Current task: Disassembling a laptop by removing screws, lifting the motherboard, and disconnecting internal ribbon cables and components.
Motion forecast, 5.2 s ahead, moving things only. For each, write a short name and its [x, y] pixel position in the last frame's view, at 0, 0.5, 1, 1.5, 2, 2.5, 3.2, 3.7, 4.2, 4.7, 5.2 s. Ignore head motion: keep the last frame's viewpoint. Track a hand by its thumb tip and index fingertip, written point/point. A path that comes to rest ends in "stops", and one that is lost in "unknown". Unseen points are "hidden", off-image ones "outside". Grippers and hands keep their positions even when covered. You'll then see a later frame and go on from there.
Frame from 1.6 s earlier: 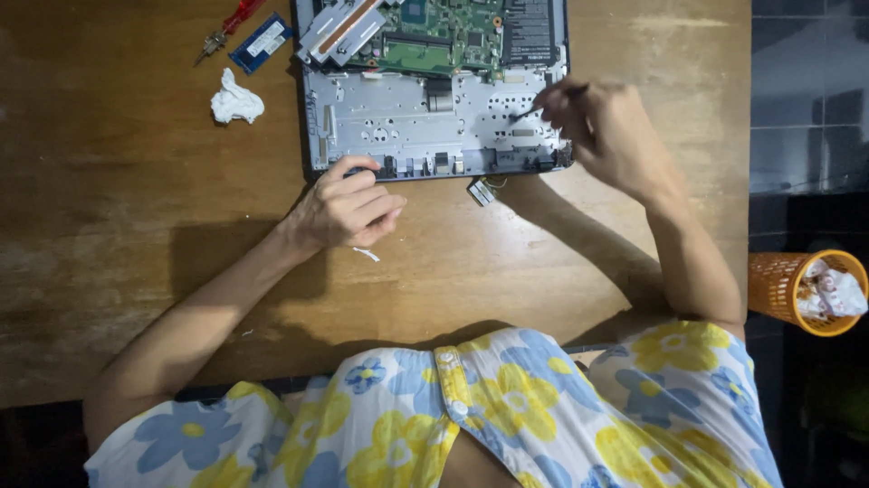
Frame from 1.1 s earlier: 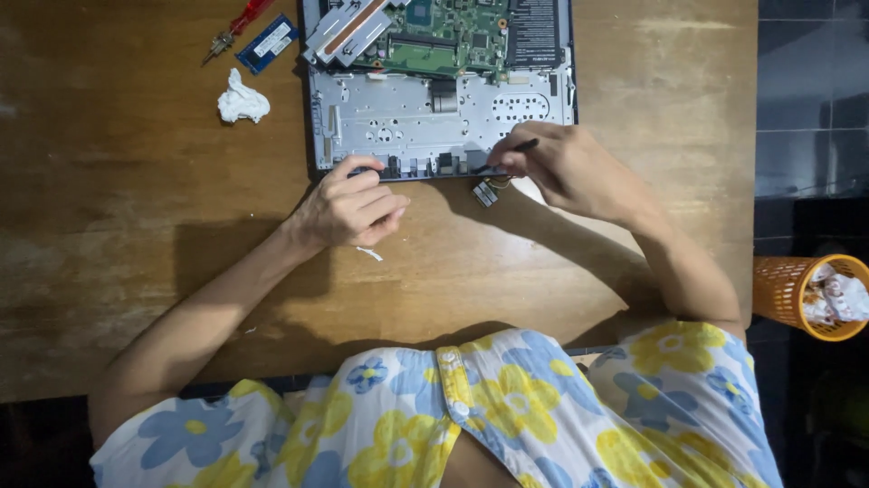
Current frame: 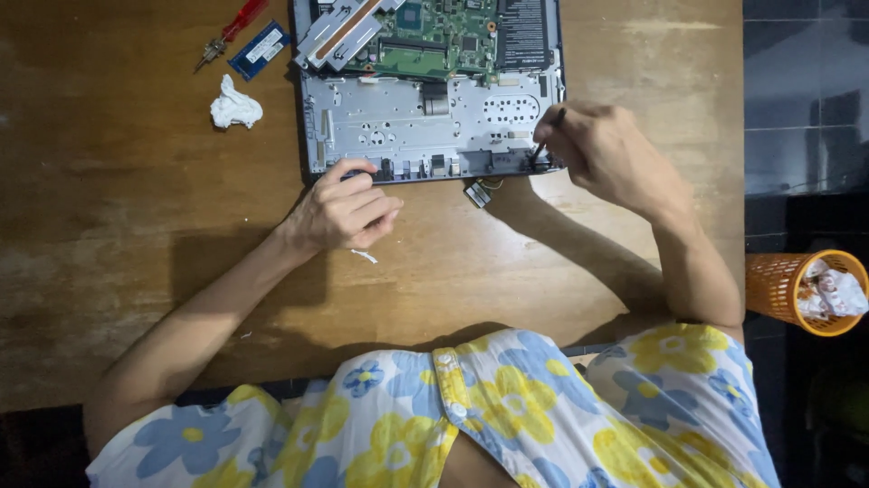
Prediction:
small black brush: [549, 137] [570, 126] [585, 130] [589, 103] [554, 92] [501, 110] [473, 148] [455, 145] [457, 156] [483, 135] [492, 105]
left hand: [397, 207]/[387, 209] [396, 200]/[398, 206] [396, 202]/[399, 206] [395, 201]/[397, 206] [396, 202]/[398, 207] [387, 206]/[386, 210] [375, 219]/[368, 221] [373, 218]/[360, 223] [373, 219]/[362, 223] [299, 46]/[279, 34] [316, 67]/[312, 75]
right hand: [538, 131]/[546, 144] [568, 124]/[568, 131] [592, 127]/[574, 137] [617, 106]/[580, 109] [558, 86]/[544, 93] [508, 107]/[496, 122] [482, 143]/[472, 154] [454, 146]/[453, 164] [453, 149]/[446, 169] [492, 130]/[476, 145] [505, 112]/[485, 108]

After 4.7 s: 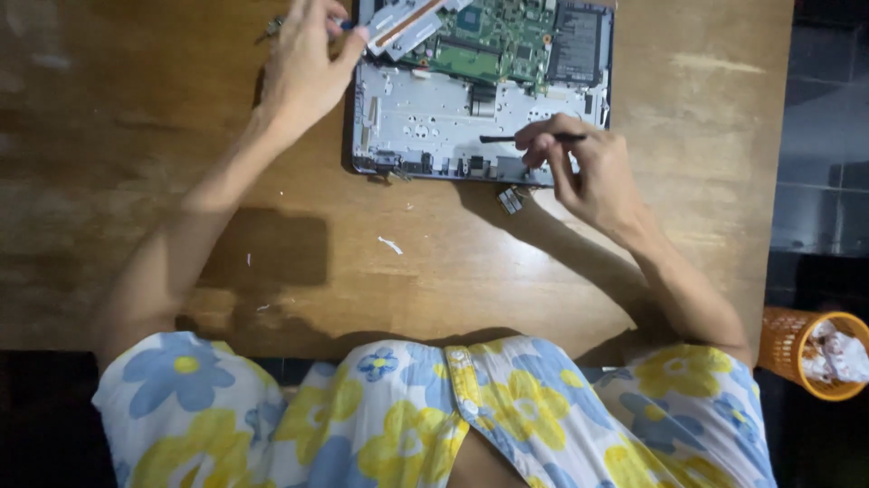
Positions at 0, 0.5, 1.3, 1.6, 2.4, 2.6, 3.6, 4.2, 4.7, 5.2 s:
small black brush: [532, 138] [552, 107] [496, 172] [506, 165] [541, 110] [553, 90] [538, 147] [555, 134] [568, 127] [590, 136]
metal heatsink plate with copper pipe: [410, 20] [418, 28] [470, 82] [467, 88] [463, 93] [460, 94] [439, 137] [307, 129] [292, 125] [292, 125]
left hand: [364, 33]/[346, 19] [378, 55]/[373, 61] [411, 128]/[406, 127] [409, 128]/[404, 131] [408, 134]/[401, 136] [413, 139]/[400, 146] [385, 152]/[373, 151] [285, 174]/[277, 183] [332, 177]/[307, 243] unknown
right hand: [544, 134]/[523, 147] [565, 115]/[544, 110] [505, 180]/[483, 178] [513, 171]/[490, 168] [550, 121]/[529, 113] [563, 105]/[547, 92] [546, 143]/[526, 149] [564, 131]/[542, 140] [577, 124]/[561, 130] [600, 127]/[582, 133]

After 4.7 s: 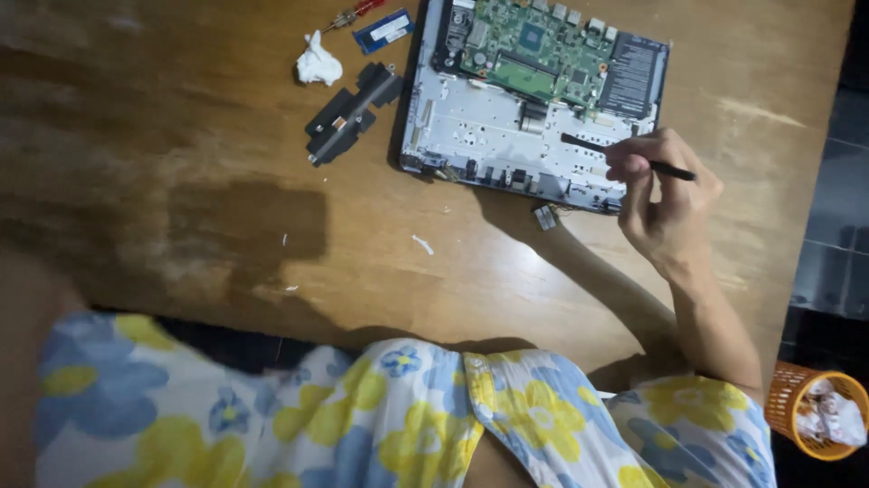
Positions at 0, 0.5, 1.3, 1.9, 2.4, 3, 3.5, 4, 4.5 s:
small black brush: [627, 157] [645, 169] [635, 165] [595, 144] [609, 151] [616, 160] [600, 172] [604, 174] [613, 178]
blue RAM module: [383, 31] [383, 31] [389, 17] [515, 100] [534, 110] [529, 104] [525, 121] [524, 126] [527, 130]
right hand: [639, 156]/[617, 160] [660, 162]/[636, 165] [649, 161]/[627, 169] [589, 143]/[563, 139] [601, 152]/[578, 150] [612, 157]/[584, 154] [608, 171]/[577, 166] stops

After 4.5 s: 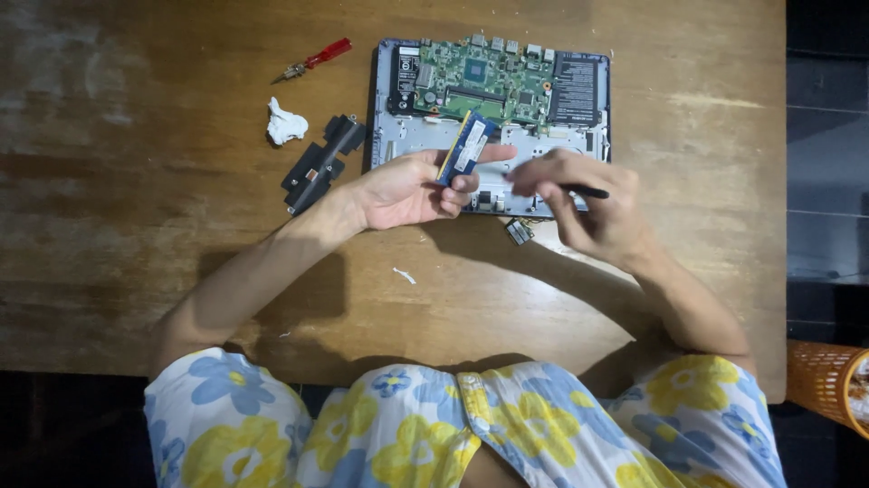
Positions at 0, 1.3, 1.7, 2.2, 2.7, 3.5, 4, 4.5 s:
small black brush: [543, 182] [596, 105] [592, 97] [605, 95] [499, 168] [474, 192] [506, 175] [483, 184]
blue RAM module: [466, 149] [324, 98] stops
green motherboard: [482, 81] [482, 81] [480, 80] [485, 76] [465, 131] stops
left hand: [461, 177]/[500, 154] [296, 115]/[309, 90] [424, 100]/[426, 46] [449, 90]/[440, 39] [426, 111]/[416, 96] [428, 118]/[418, 104] stops
right hand: [536, 180]/[513, 178] [610, 115]/[585, 105] [603, 99]/[579, 101] [612, 97]/[589, 97] [514, 174]/[499, 177] [482, 204]/[474, 196] [510, 181]/[501, 183] [492, 184]/[482, 187]

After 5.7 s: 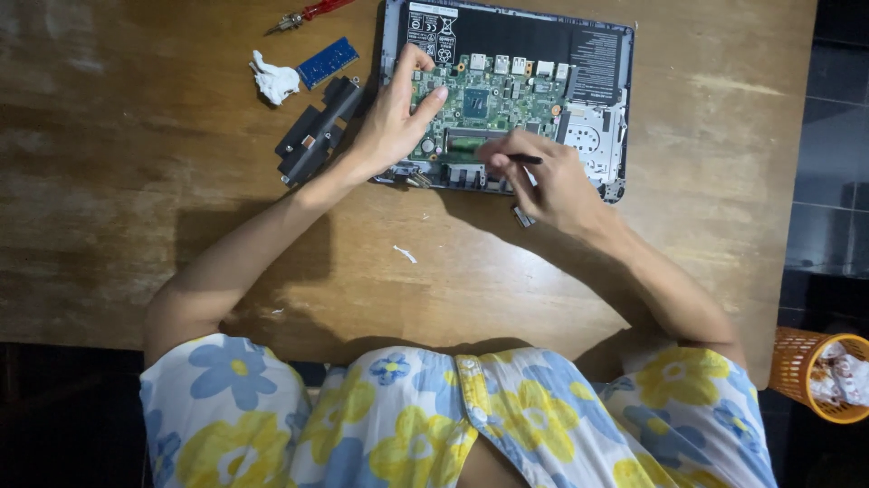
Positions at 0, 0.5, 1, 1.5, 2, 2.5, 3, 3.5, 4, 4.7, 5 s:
small black brush: [498, 155] [539, 146] [516, 143] [490, 139] [468, 152] [476, 141] [480, 128] [491, 112] [479, 114] [483, 123] [485, 120]
left hand: [442, 90]/[430, 71] [442, 89]/[431, 69] [442, 89]/[431, 70] [441, 88]/[431, 70] [442, 89]/[432, 73] [443, 89]/[431, 73] [442, 90]/[431, 73] [450, 131]/[436, 67] [457, 148]/[443, 69] [446, 146]/[438, 72] [446, 147]/[438, 72]
right hand: [499, 158]/[496, 167] [538, 143]/[531, 150] [516, 142]/[511, 147] [498, 139]/[485, 147] [461, 154]/[456, 162] [474, 144]/[474, 155] [480, 132]/[475, 140] [499, 107]/[485, 117] [483, 112]/[475, 125] stops

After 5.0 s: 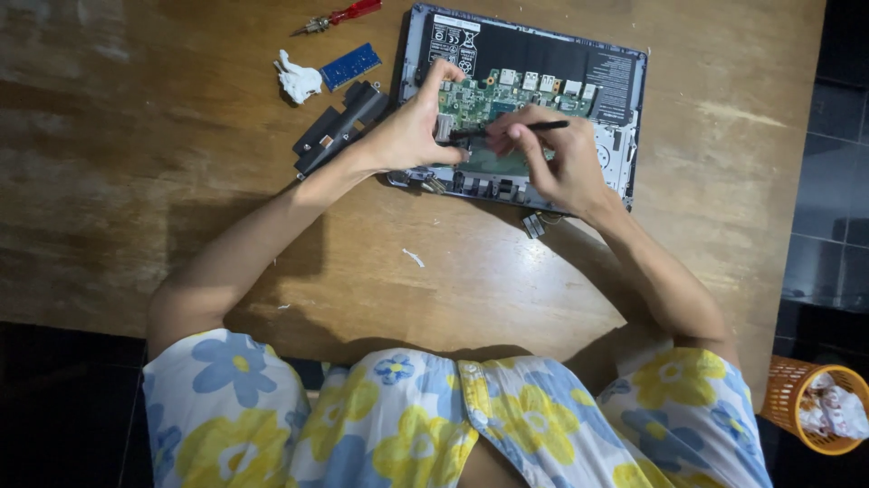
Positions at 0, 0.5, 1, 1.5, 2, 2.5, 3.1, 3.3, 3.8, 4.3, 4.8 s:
small black brush: [508, 130] [485, 121] [498, 108] [492, 111] [497, 116] [512, 96] [504, 121] [528, 92] [548, 77] [555, 82] [560, 79]
right hand: [513, 124]/[494, 132] [487, 122]/[475, 121] [497, 111]/[491, 107] [498, 104]/[490, 115] [509, 105]/[495, 116] [507, 99]/[505, 104] [520, 106]/[501, 121] [526, 93]/[517, 106] [544, 79]/[536, 90] [553, 80]/[539, 91] [559, 75]/[551, 83]

